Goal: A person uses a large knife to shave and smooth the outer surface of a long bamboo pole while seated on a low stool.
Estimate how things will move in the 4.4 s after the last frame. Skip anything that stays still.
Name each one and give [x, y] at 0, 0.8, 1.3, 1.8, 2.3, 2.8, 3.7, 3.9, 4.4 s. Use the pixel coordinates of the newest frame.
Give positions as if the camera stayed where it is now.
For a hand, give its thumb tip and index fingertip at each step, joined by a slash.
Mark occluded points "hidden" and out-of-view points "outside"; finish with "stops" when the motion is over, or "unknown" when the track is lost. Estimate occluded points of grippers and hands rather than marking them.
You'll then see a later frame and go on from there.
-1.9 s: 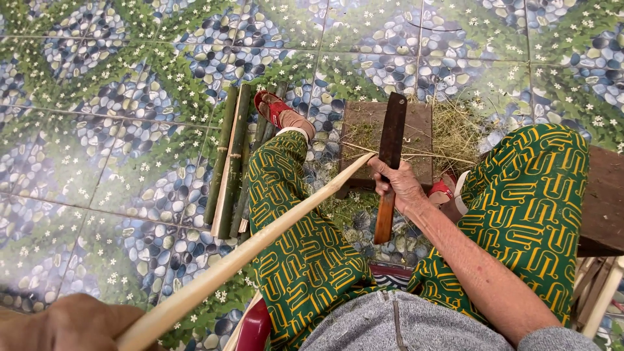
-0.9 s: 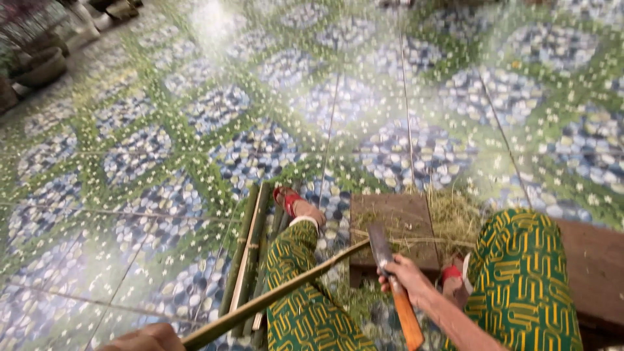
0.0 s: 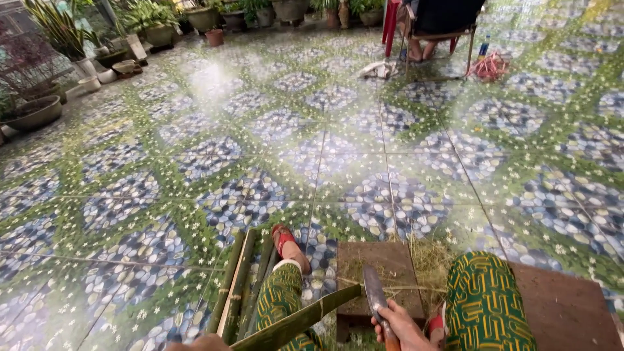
long split bamboo strip: [293, 325] [271, 250] [283, 250] [278, 254] [275, 248] [265, 246] [267, 242] stops
large knife with orange wooden handle: [382, 316] [392, 213] [396, 209] [397, 209] [396, 210] [397, 209] [388, 208] [376, 209] [377, 212]
left hand: [115, 348]/outside [98, 302]/[80, 350] [224, 310]/[172, 343] [196, 309]/[186, 323] [172, 296]/[159, 324] [169, 298]/[159, 323] [164, 289]/[126, 347] [173, 290]/[135, 347] [166, 279]/[119, 335]
right hand: [379, 304]/[378, 302] [384, 199]/[386, 184] [389, 195]/[392, 182] [387, 196]/[391, 183] [386, 196]/[389, 181] [385, 195]/[386, 181] [369, 196]/[370, 179] [365, 197]/[364, 179] [364, 198]/[364, 180]

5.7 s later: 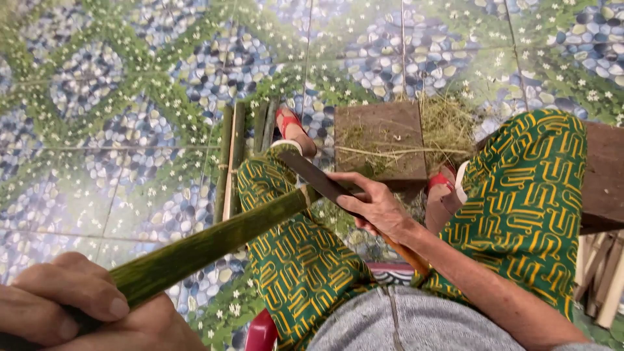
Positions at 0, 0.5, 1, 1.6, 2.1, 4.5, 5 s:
long split bamboo strip: [234, 232] [242, 229] [243, 227] [233, 225] [235, 225] hidden [222, 229]
large knife with orange wooden handle: [351, 207] [394, 195] [389, 197] [355, 202] [365, 200] [394, 197] [387, 200]
left hand: [67, 281]/[84, 330] [82, 268]/[82, 323] [79, 277]/[92, 313] outside/[54, 313] outside/[51, 311] unknown
right hand: [341, 202]/[333, 176] [381, 182]/[383, 168] [375, 184]/[377, 167] [346, 193]/[341, 174] [354, 185]/[353, 168] [383, 182]/[385, 170] [375, 184]/[379, 167]

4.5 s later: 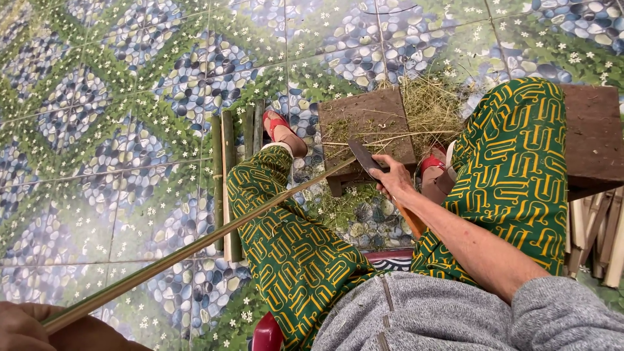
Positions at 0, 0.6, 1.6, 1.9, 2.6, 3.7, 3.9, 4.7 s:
long split bamboo strip: hidden [210, 238] [205, 241] [204, 238] [202, 241] [199, 241] [203, 241] [200, 246]
large knife with orange wooden handle: [384, 184] [376, 189] [359, 191] [354, 193] [356, 197] [367, 193] [363, 200] [348, 202]
right hand: [371, 171]/[372, 159] [363, 175]/[365, 157] [347, 180]/[345, 160] [339, 181]/[335, 161] [337, 188]/[330, 165] [352, 182]/[350, 162] [344, 186]/[341, 166] [333, 194]/[328, 169]

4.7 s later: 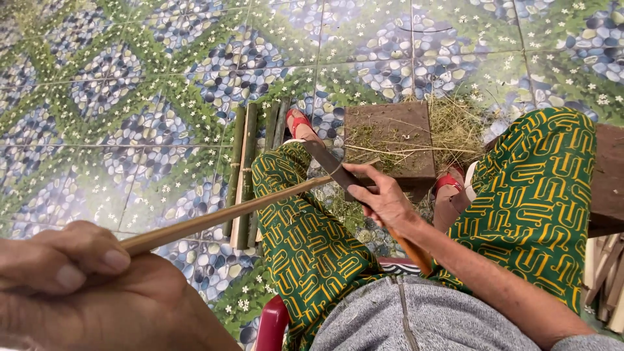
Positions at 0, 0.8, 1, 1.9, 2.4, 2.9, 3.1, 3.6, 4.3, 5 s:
long split bamboo strip: [246, 208] [232, 212] [228, 214] [226, 214] [222, 213] [224, 215] [226, 213] [237, 209] [242, 201] [248, 206]
large knife with orange wooden handle: [367, 201] [381, 199] [365, 197] [360, 202] [364, 200] [354, 204] [328, 210] [386, 193] [394, 194] [397, 194]
left hand: outside/[60, 287] outside outside outside outside outside outside outside/[45, 279] [14, 270]/[63, 240] [71, 261]/[99, 279]
right hand: [354, 191]/[351, 167] [363, 191]/[360, 170] [348, 191]/[342, 169] [345, 192]/[340, 170] [348, 195]/[343, 173] [339, 197]/[332, 172] [314, 205]/[301, 178] [372, 179]/[371, 162] [382, 180]/[385, 164] [383, 181]/[386, 164]

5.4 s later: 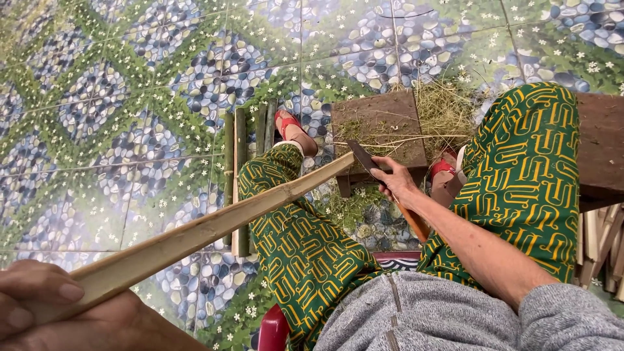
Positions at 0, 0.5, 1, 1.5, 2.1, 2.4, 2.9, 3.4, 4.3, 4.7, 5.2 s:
large knife with orange wooden handle: [386, 186] [381, 190] [383, 185] [373, 186] [374, 187] [364, 188] [364, 191] [345, 194] [379, 186] [376, 187] [383, 188]
left hand: outside/[28, 318] outside/[23, 317] outside/[23, 327] outside/[20, 332] outside/[20, 331] outside/[21, 335] outside/[19, 338] outside/[25, 335] outside/[18, 333] outside/[19, 327] outside/[19, 315]
right hand: [372, 173]/[374, 158] [364, 176]/[366, 160] [363, 170]/[365, 157] [356, 174]/[355, 158] [355, 174]/[354, 157] [350, 176]/[346, 159] [348, 178]/[344, 161] [332, 187]/[323, 165] [363, 171]/[364, 158] [360, 176]/[359, 158] [367, 175]/[369, 158]

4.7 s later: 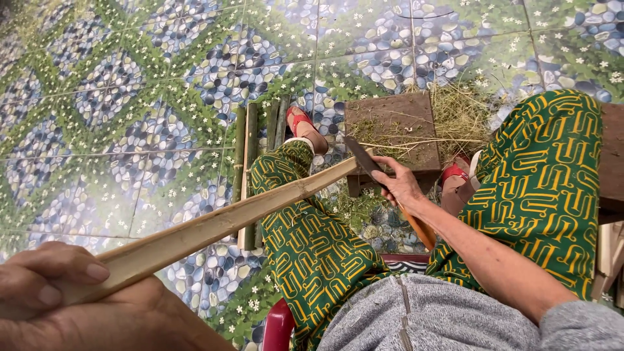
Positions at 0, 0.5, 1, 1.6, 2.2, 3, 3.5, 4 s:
left hand: outside/[45, 304] outside/[42, 293] outside/[45, 294] outside/[43, 306] outside/[47, 304] outside/[59, 306] outside/[54, 311] [74, 308]/[76, 305]

